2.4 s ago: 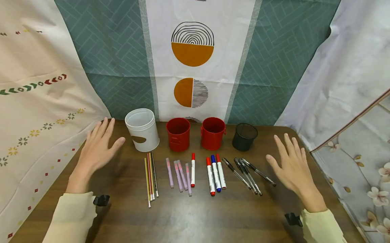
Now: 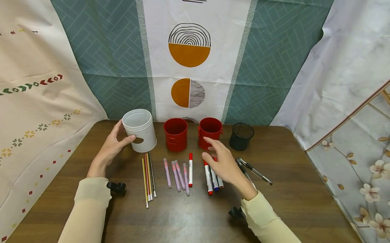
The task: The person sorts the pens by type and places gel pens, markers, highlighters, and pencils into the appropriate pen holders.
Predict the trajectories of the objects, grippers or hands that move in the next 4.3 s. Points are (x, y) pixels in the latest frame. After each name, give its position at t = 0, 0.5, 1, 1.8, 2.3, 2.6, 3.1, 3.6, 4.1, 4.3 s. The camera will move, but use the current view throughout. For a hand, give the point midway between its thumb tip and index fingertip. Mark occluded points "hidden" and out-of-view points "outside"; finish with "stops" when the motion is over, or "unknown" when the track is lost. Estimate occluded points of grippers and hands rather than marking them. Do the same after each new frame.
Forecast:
right hand: (201, 146) (190, 150) (177, 157) (150, 172) (143, 174) (140, 177) (141, 180) (143, 179) (143, 178) (144, 175)

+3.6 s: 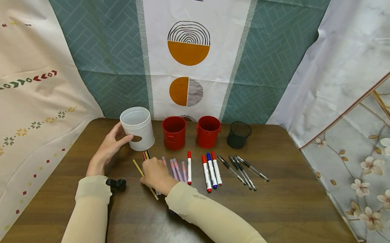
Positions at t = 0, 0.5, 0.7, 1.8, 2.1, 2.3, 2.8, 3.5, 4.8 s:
yellow pencil: (145, 179) (147, 176) (148, 175) (149, 156) (150, 144) (151, 133) (151, 114) (148, 100) (133, 95)
right hand: (141, 178) (143, 177) (143, 174) (146, 155) (149, 143) (150, 134) (149, 115) (146, 101) (135, 97)

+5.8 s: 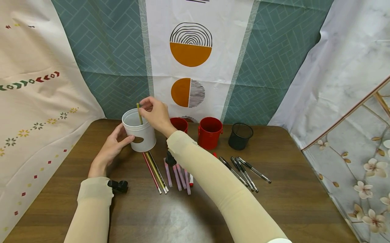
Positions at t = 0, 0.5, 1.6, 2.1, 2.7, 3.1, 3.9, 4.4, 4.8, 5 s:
yellow pencil: (140, 115) (125, 121) stops
right hand: (137, 107) (144, 107) (150, 130) (149, 152) (148, 164) (149, 170) stops

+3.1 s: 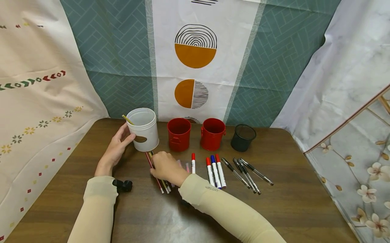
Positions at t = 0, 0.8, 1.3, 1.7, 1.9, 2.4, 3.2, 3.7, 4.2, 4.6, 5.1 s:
red pencil: (154, 173) (152, 173) (153, 173) (153, 172) (153, 171) (152, 162) (153, 144) (156, 128) (154, 116) (154, 105) (148, 96)
right hand: (152, 170) (150, 172) (149, 173) (148, 172) (149, 171) (150, 162) (151, 145) (154, 130) (153, 118) (152, 108) (146, 98)

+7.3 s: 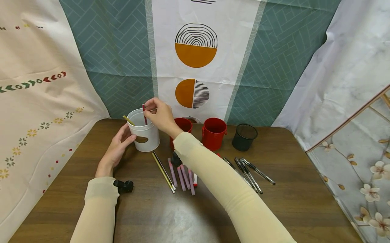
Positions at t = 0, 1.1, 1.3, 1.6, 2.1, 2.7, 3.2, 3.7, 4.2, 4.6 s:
red pencil: (145, 116) (137, 116) stops
right hand: (142, 109) (163, 115) (163, 120) (163, 129) (160, 149) (157, 157) (157, 159) (155, 166) (156, 169) (156, 171)

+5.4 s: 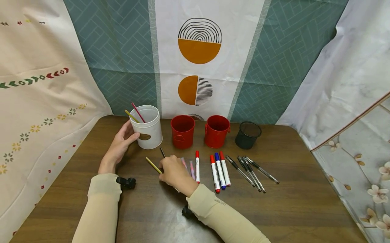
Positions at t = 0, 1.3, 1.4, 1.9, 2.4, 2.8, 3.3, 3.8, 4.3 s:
yellow pencil: (161, 173) (161, 157) (162, 154) (163, 146) (165, 140) (166, 138) (167, 136) (167, 130) (167, 116)
right hand: (159, 173) (160, 157) (160, 154) (161, 146) (163, 142) (164, 140) (165, 138) (166, 130) (165, 118)

